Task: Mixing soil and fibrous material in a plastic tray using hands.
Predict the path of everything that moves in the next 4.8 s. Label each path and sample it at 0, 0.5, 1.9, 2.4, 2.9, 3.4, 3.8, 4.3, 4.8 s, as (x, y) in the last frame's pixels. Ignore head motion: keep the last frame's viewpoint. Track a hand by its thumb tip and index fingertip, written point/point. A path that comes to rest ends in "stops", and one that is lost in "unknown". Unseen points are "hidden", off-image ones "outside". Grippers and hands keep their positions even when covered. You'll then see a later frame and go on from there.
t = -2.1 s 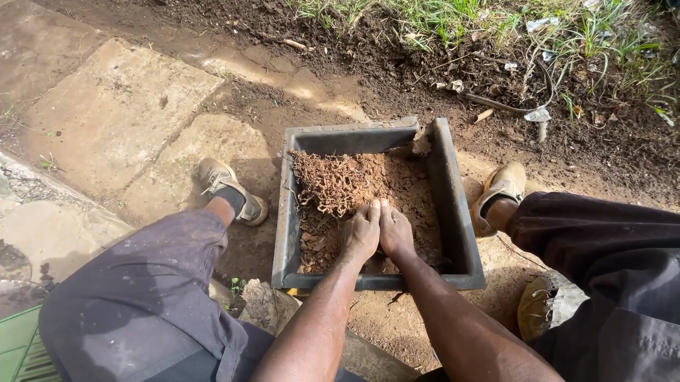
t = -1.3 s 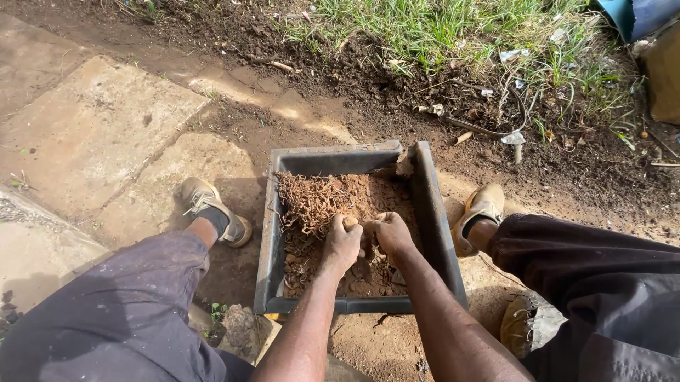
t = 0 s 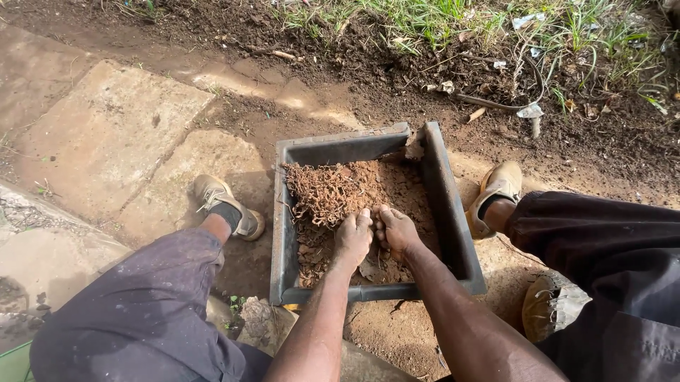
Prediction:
loose reddish-brown soil: (377, 221) (378, 219) (381, 214) (375, 219) (370, 214) (369, 214) (370, 219) (376, 223) (361, 223)
left hand: (363, 211)/(369, 225) (369, 227)/(367, 220) (363, 211)/(370, 203) (349, 234)/(341, 229) (355, 216)/(348, 219) (328, 234)/(327, 237) (362, 228)/(352, 235) (340, 219)/(336, 217) (331, 247)/(308, 244)
right hand: (383, 205)/(375, 210) (399, 199)/(383, 204) (384, 207)/(390, 206) (374, 226)/(383, 219) (366, 227)/(371, 211) (369, 234)/(384, 236) (357, 213)/(367, 229) (398, 204)/(417, 186) (364, 245)/(385, 259)

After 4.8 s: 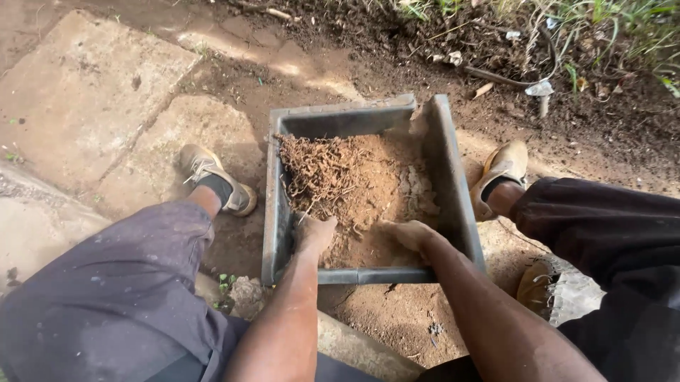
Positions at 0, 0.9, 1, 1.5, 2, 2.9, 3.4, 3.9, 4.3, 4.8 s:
loose reddish-brown soil: (372, 202) (381, 192) (379, 193) (377, 185) (380, 189) (381, 193) (377, 189) stops
left hand: (339, 224)/(315, 220) (343, 206)/(348, 202) (343, 203)/(348, 201) (353, 215)/(348, 198) (369, 214)/(367, 213) (356, 203)/(356, 200) (349, 200)/(349, 208) (338, 199)/(339, 202) (324, 215)/(320, 208) (358, 242)/(336, 227)
right hand: (374, 223)/(395, 239) (399, 174)/(401, 175) (397, 176)/(399, 179) (378, 207)/(374, 195) (392, 187)/(396, 201) (372, 223)/(379, 221) (391, 200)/(395, 204) (401, 189)/(400, 199) (412, 204)/(418, 197) (370, 225)/(373, 222)

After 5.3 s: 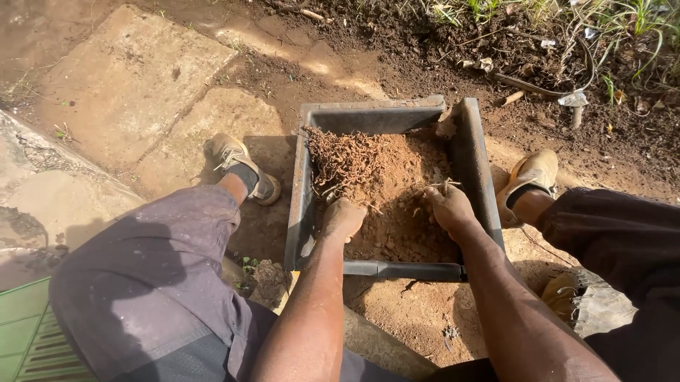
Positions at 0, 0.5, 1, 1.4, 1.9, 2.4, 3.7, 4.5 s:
clump of tangled brown fibers: (344, 160) (344, 160) (344, 160) (344, 160) (344, 160) (350, 154) (373, 203) (371, 212)
loose reddish-brown soil: (393, 196) (393, 191) (398, 189) (398, 189) (396, 186) (395, 196) (407, 191) (386, 183)
left hand: (361, 216)/(358, 217) (357, 240)/(348, 225) (366, 218)/(349, 214) (369, 211)/(365, 211) (368, 198)/(363, 209) (377, 174)/(346, 141) (366, 136)/(353, 148) (376, 163)/(364, 158)
right hand: (429, 187)/(428, 197) (419, 196)/(423, 194) (437, 187)/(435, 205) (436, 195)/(447, 196) (393, 221)/(408, 223) (386, 199)/(404, 186) (434, 155)/(452, 159) (409, 163)/(408, 164)

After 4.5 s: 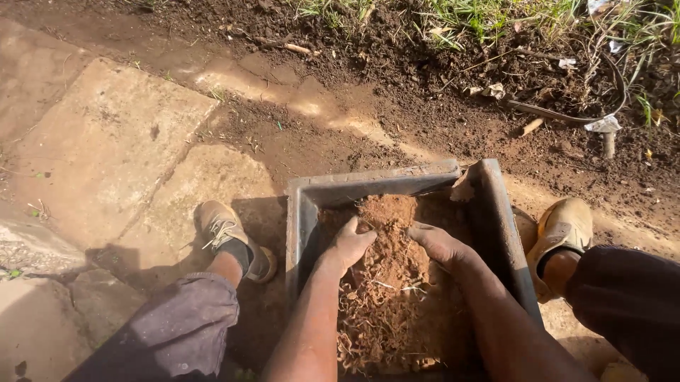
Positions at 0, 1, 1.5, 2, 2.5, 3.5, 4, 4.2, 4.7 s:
clump of tangled brown fibers: (376, 310) (367, 345) (371, 341) (379, 321) (387, 318) (373, 364) (374, 368) (380, 361) (379, 342)
loose reddish-brown soil: (391, 260) (401, 303) (409, 299) (407, 282) (393, 278) (414, 313) (404, 317) (407, 312) (406, 301)
left hand: (378, 242)/(364, 230) (395, 263)/(400, 278) (394, 278)/(400, 271) (363, 229)/(335, 226) (360, 229)/(353, 234) (373, 285)/(360, 272) (362, 289)/(348, 278) (374, 304)/(365, 278) (381, 381)/(358, 300)
right hand: (415, 238)/(413, 232) (404, 307)/(405, 282) (431, 278)/(433, 265) (441, 237)/(448, 235) (394, 237)/(400, 240) (446, 277)/(452, 268) (420, 303)/(421, 283) (431, 310)/(436, 296) (429, 293)/(437, 274)

